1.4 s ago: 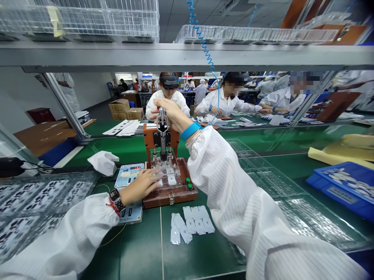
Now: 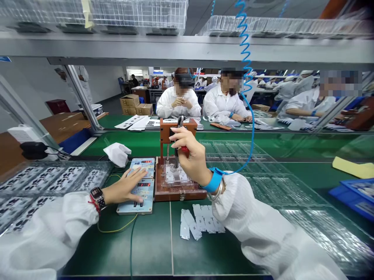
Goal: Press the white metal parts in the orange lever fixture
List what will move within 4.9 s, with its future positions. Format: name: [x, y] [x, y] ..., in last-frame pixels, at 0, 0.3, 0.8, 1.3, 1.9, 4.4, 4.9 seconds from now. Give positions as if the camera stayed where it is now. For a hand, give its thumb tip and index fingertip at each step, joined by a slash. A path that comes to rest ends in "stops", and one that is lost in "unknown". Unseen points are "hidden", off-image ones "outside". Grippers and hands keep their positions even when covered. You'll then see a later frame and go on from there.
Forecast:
left hand: [144, 201]/[149, 172] [138, 205]/[143, 172] [141, 197]/[147, 169] [179, 241]/[186, 216] [185, 236]/[189, 208] unknown
right hand: [182, 147]/[173, 152] [181, 148]/[173, 151] [181, 149]/[171, 150] [196, 228]/[187, 214] [203, 235]/[194, 215] unknown

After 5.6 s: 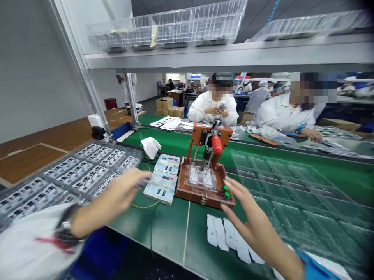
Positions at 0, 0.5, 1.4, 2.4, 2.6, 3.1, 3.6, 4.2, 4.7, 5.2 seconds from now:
red-handled press lever: [217, 144] [218, 144] [218, 107] stops
white metal plate: [208, 180] [208, 180] [209, 181] [199, 179] [208, 192] outside outside outside outside hidden
white metal plate: [194, 177] [194, 177] [194, 177] [198, 179] [208, 192] outside outside outside hidden hidden
white metal plate: [142, 183] [197, 235] [194, 227] [194, 227] [194, 227] [194, 227] [194, 227] [194, 227] [192, 224] [194, 226]
left hand: [135, 186]/[152, 178] [193, 231]/[202, 234] [199, 245]/[200, 210] [184, 233]/[193, 210] [186, 234]/[195, 213] [192, 235]/[197, 214] [191, 235]/[195, 216] [191, 234]/[194, 216] [187, 232]/[194, 213] [188, 237]/[198, 211]
right hand: [229, 205]/[225, 182] [214, 158]/[212, 146] [214, 186]/[207, 178] [193, 185]/[193, 170] [201, 195]/[203, 178] outside outside outside outside/[322, 279] [192, 242]/[191, 213]

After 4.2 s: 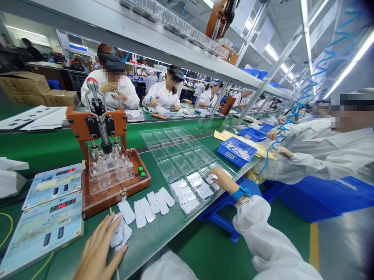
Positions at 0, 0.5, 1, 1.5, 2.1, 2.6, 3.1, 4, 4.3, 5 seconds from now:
white metal plate: [213, 179] [202, 191] hidden hidden hidden hidden hidden hidden hidden hidden
white metal plate: [119, 233] [115, 234] [117, 234] [123, 172] stops
white metal plate: hidden [122, 238] [115, 239] [81, 202] [105, 178] [105, 178] [105, 179] [104, 176] stops
left hand: [119, 242]/[120, 219] [114, 244]/[117, 218] [116, 250]/[119, 214] [81, 206]/[93, 194] [106, 183]/[104, 170] [108, 182]/[109, 166] [110, 182]/[111, 161] [118, 182]/[120, 159] [118, 183]/[121, 159] [116, 182]/[117, 159]
right hand: [214, 180]/[206, 177] [196, 185]/[193, 186] [121, 250]/[112, 223] [129, 178]/[116, 166] [119, 180]/[115, 169] [120, 178]/[115, 171] [118, 179]/[116, 170] [116, 181]/[112, 169] [116, 181]/[112, 170] [115, 180]/[113, 164]

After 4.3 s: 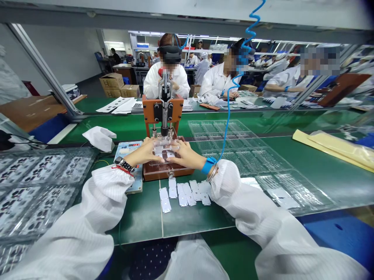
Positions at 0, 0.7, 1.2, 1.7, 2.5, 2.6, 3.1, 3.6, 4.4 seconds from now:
red-handled press lever: [161, 73] [161, 73] [161, 73] [161, 73] [161, 73] [161, 73] [161, 73] [160, 70] [169, 117]
left hand: [168, 162]/[172, 142] [167, 161]/[169, 142] [167, 161]/[170, 141] [165, 159]/[166, 148] [160, 159]/[164, 151] [158, 157]/[162, 149] [131, 162]/[131, 153] [135, 184]/[136, 156] [138, 177]/[135, 150]
right hand: [166, 160]/[164, 151] [166, 160]/[165, 145] [165, 161]/[164, 145] [166, 157]/[164, 149] [168, 160]/[164, 154] [166, 160]/[164, 156] [168, 157]/[164, 151] [159, 51]/[154, 65] [183, 128]/[174, 117]

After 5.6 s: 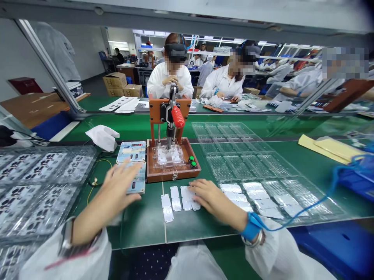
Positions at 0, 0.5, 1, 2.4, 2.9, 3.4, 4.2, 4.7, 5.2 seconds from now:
red-handled press lever: [178, 117] [178, 117] [178, 117] [178, 117] [178, 117] [178, 117] [178, 117] [178, 117] [173, 60]
left hand: [138, 194]/[143, 164] [178, 220]/[181, 191] [176, 213]/[181, 191] [179, 214]/[179, 191] unknown
right hand: [192, 198]/[185, 191] [196, 210]/[191, 191] [202, 208]/[195, 187] [206, 192]/[202, 184] [205, 191]/[201, 184] [216, 185]/[209, 174] [219, 185]/[211, 179] [191, 143]/[185, 117] [168, 40]/[170, 58]

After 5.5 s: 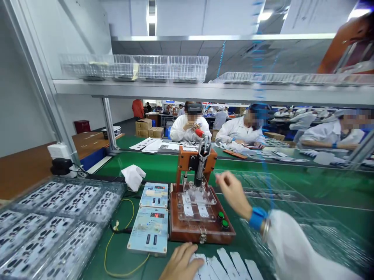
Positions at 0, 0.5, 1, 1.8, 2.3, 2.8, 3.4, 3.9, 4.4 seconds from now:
white metal plate: [203, 210] [202, 212] [203, 211] [193, 213] outside outside outside outside outside
white metal plate: [188, 208] [188, 208] [188, 208] [193, 213] outside outside outside outside outside
left hand: outside/[204, 263] outside/[201, 259] outside/[203, 261] outside/[202, 260] outside/[198, 259] outside/[195, 256] stops
right hand: [215, 173]/[218, 182] [200, 216]/[191, 203] [198, 216]/[192, 203] [192, 223]/[184, 202] outside outside outside outside outside

